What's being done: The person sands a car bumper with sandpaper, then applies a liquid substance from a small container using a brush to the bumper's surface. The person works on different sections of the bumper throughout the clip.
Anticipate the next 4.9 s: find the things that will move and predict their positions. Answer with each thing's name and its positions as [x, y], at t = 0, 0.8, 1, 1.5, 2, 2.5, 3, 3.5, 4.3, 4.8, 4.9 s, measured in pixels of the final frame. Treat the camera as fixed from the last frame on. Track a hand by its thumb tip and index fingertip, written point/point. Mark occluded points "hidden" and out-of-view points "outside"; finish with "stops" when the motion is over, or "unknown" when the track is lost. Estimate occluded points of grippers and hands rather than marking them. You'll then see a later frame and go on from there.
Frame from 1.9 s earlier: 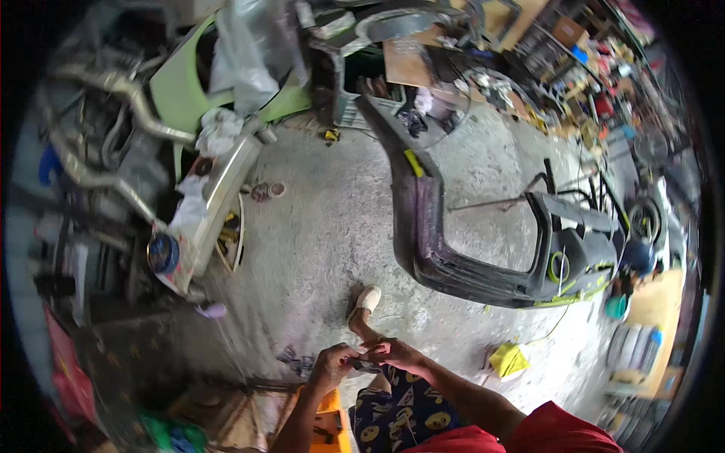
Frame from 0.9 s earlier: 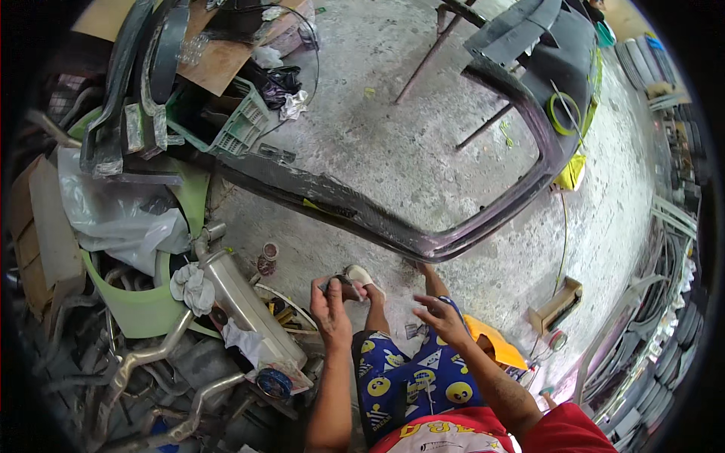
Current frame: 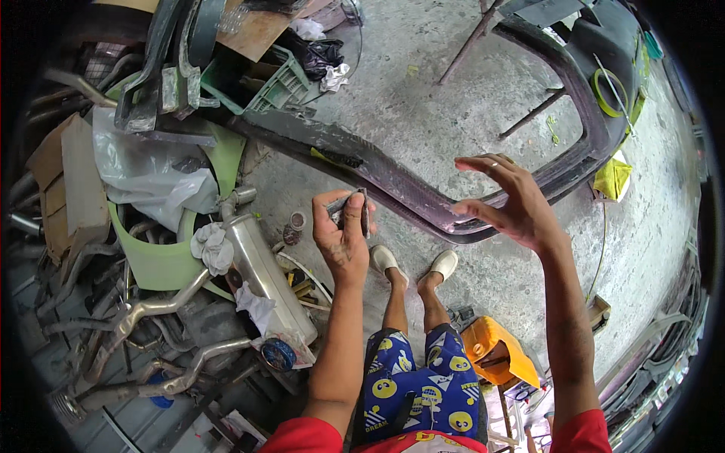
folded gray sandpaper: [350, 211] [327, 224] [329, 232] [367, 200] [368, 198] [367, 191] [353, 220] [388, 263] [410, 215] [378, 224] [381, 227]
left hand: [357, 196]/[347, 196] [328, 206]/[320, 206] [330, 216]/[322, 216] [378, 188]/[364, 185] [380, 185]/[368, 183] [382, 185]/[370, 182] [371, 209]/[357, 206] [388, 253]/[388, 254] [414, 217]/[410, 212] [374, 221]/[370, 214] [377, 225]/[375, 216]
right hand: [462, 202]/[463, 163] [392, 252]/[401, 229] [405, 262]/[415, 246] [425, 224]/[439, 166] [414, 223]/[441, 202] [412, 227]/[441, 202] [418, 230]/[446, 204] [489, 193]/[492, 197] [479, 190]/[490, 183] [475, 191]/[488, 183] [474, 190]/[486, 179]

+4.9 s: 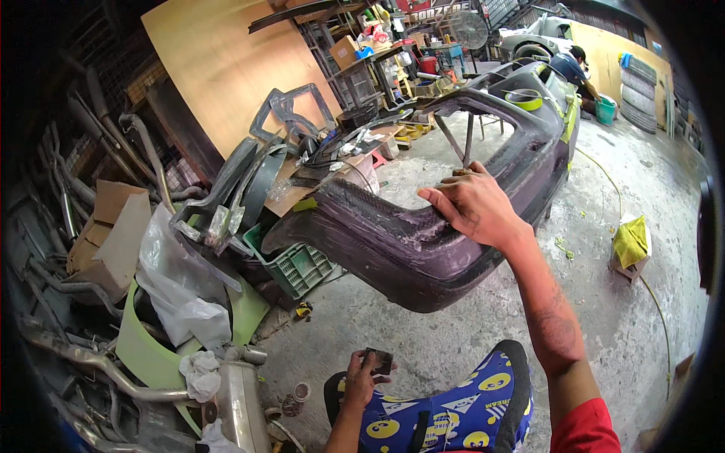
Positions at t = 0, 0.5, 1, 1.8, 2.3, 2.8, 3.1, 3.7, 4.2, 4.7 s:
folded gray sandpaper: [378, 361] [328, 258] [352, 223] [361, 224] [346, 220] [337, 214] [344, 221] [364, 231] [346, 223] [375, 241]
left hand: [372, 354]/[372, 352] [325, 271]/[323, 254] [361, 239]/[365, 210] [384, 250]/[384, 219] [367, 239]/[368, 209] [354, 236]/[356, 206] [359, 238]/[360, 209] [373, 245]/[375, 217] [366, 242]/[364, 213] [384, 258]/[394, 231]
right hand: [427, 196]/[450, 208] [426, 188]/[458, 208] [427, 187]/[454, 205] [432, 183]/[458, 199] [437, 182]/[464, 201] [430, 185]/[458, 199] [429, 183]/[457, 199] [433, 181]/[462, 197] stops

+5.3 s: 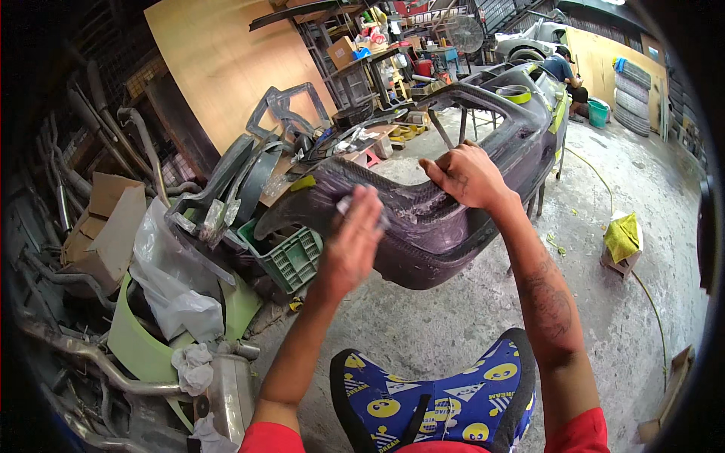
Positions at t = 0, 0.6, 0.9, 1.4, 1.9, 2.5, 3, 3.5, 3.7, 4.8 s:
folded gray sandpaper: [361, 211] [353, 204] [360, 204] [355, 206] [354, 205] [326, 220] [306, 240] [307, 231] [307, 235] [383, 310]
left hand: [376, 227]/[377, 198] [376, 224]/[372, 193] [384, 220]/[372, 190] [381, 222]/[368, 194] [379, 226]/[368, 197] [304, 229]/[320, 207] [297, 230]/[295, 223] [301, 215]/[316, 214] [280, 211]/[319, 218] [380, 320]/[362, 291]
right hand: [425, 166]/[455, 182] [429, 165]/[455, 181] [428, 162]/[455, 176] [427, 165]/[452, 179] [429, 166]/[453, 180] [425, 166]/[453, 183] [426, 166]/[454, 184] [427, 167]/[451, 182] [428, 167]/[456, 183] [412, 308]/[408, 281]

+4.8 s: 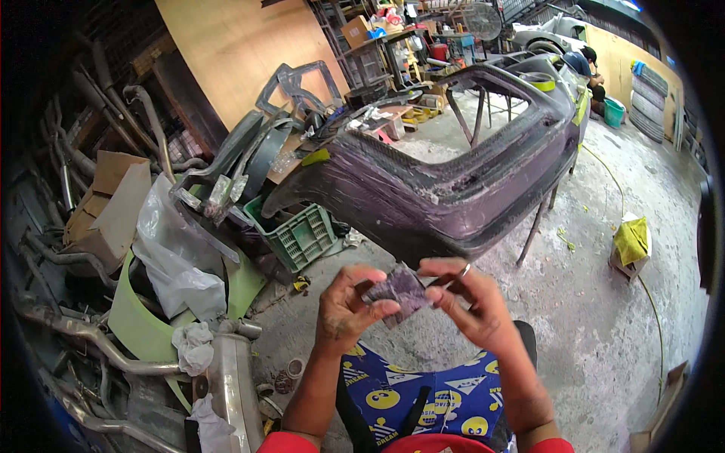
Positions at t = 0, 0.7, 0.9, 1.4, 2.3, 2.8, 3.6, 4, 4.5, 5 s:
folded gray sandpaper: [398, 294] [407, 328] [407, 327] [408, 333] [419, 337] [417, 341] [421, 341] [416, 333] [343, 273] [340, 162]
left hand: [393, 305]/[375, 273] [376, 314]/[390, 321] [377, 312]/[389, 316] [399, 330]/[402, 330] [416, 332]/[406, 321] [407, 330]/[405, 333] [416, 344]/[419, 344] [411, 338]/[412, 327] [358, 273]/[353, 264] [342, 158]/[340, 140]
right hand: [429, 295]/[426, 264] [432, 336]/[430, 316] [432, 334]/[430, 318] [433, 333]/[431, 319] [433, 333]/[431, 332] [423, 349]/[421, 350] [429, 351]/[431, 341] [421, 348]/[426, 333] [451, 276]/[461, 248] [443, 149]/[475, 165]

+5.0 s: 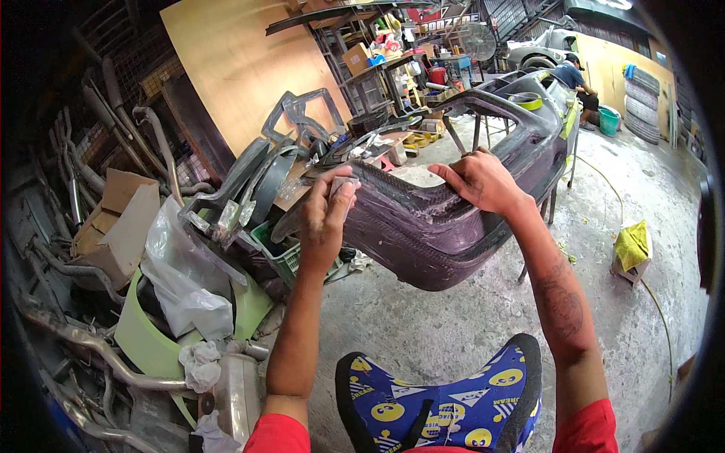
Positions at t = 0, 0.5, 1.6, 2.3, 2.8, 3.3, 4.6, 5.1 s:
folded gray sandpaper: [344, 188] [348, 201] [403, 222] [388, 208] [392, 207] [393, 208] [393, 210] [387, 206]
left hand: [347, 185]/[344, 168] [362, 195]/[366, 192] [397, 224]/[409, 213] [394, 216]/[402, 208] [393, 212]/[397, 204] [392, 207]/[395, 200] [398, 214]/[404, 209] [393, 210]/[396, 206]

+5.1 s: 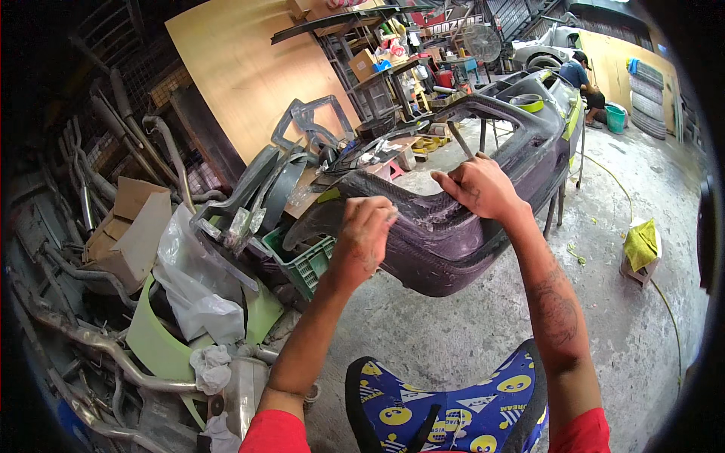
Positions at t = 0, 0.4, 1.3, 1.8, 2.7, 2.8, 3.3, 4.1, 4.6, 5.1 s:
folded gray sandpaper: [386, 213] [384, 209] [358, 192] [364, 199] [338, 207] [338, 209] [338, 218] [335, 200] [346, 190] [349, 195]
left hand: [392, 217]/[395, 213] [382, 207]/[385, 201] [369, 197]/[372, 188] [372, 205]/[378, 198] [318, 192]/[329, 185] [323, 191]/[341, 187] [327, 200]/[335, 197] [346, 190]/[341, 185] [365, 181]/[350, 186] [365, 189]/[353, 194]

